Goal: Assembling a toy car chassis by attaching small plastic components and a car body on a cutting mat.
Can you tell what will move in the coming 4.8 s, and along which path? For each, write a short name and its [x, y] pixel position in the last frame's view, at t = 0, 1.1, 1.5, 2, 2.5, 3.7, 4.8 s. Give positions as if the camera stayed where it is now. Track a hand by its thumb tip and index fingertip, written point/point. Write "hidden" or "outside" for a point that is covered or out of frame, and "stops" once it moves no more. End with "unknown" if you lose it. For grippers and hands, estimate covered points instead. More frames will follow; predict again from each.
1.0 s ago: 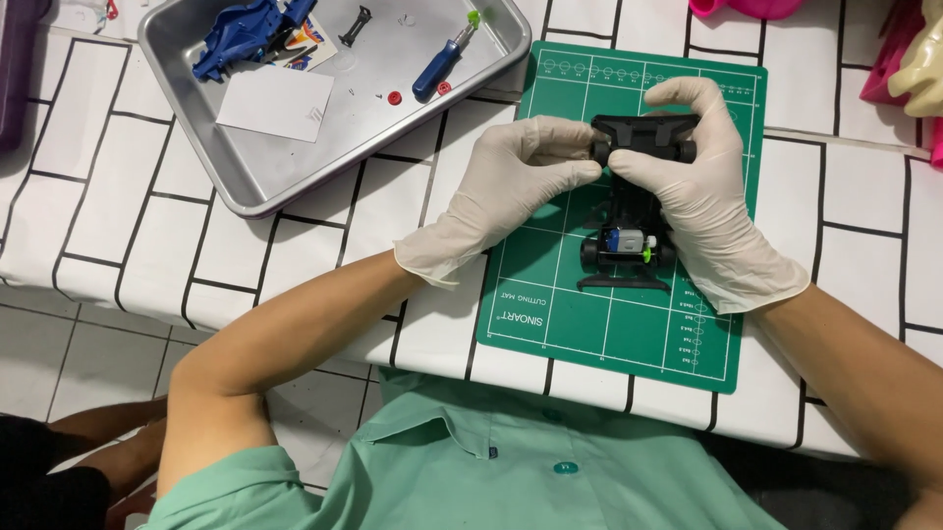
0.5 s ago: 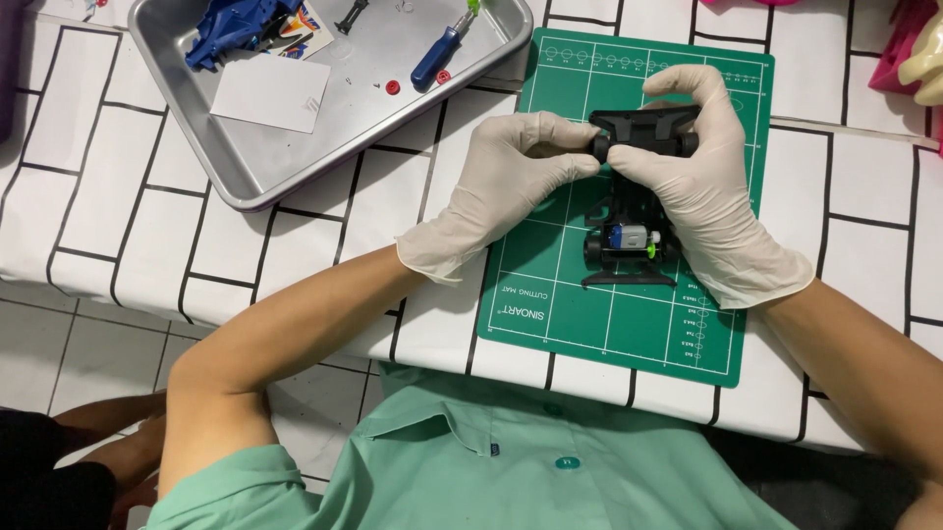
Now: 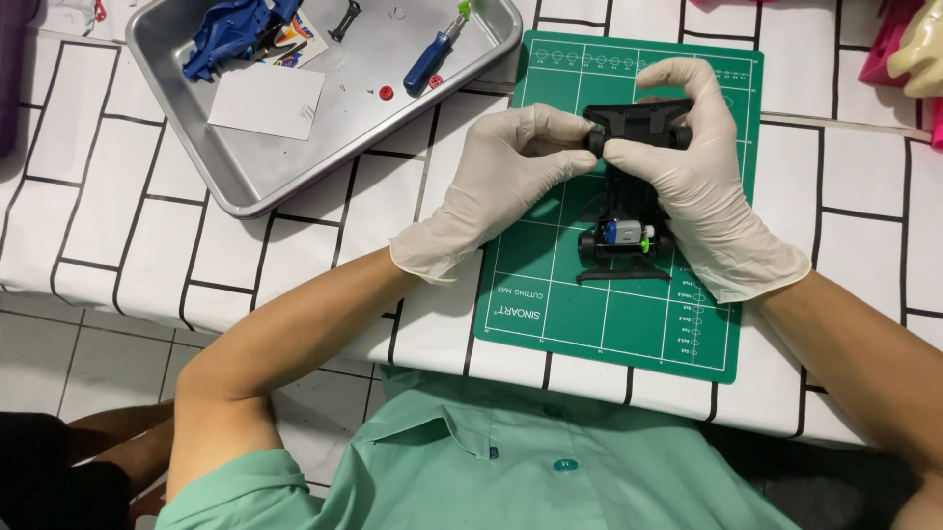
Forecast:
black toy car chassis with motor: [629, 193] [600, 176] [598, 179] [596, 197] stops
left hand: [596, 164]/[591, 136] [576, 133]/[570, 107] [571, 143]/[569, 87] [572, 144]/[561, 114] stops
right hand: [610, 154]/[643, 89] [624, 138]/[641, 75] [606, 162]/[618, 94] [604, 158]/[603, 120] [609, 156]/[604, 120] [624, 149]/[614, 112] [641, 125]/[637, 90]

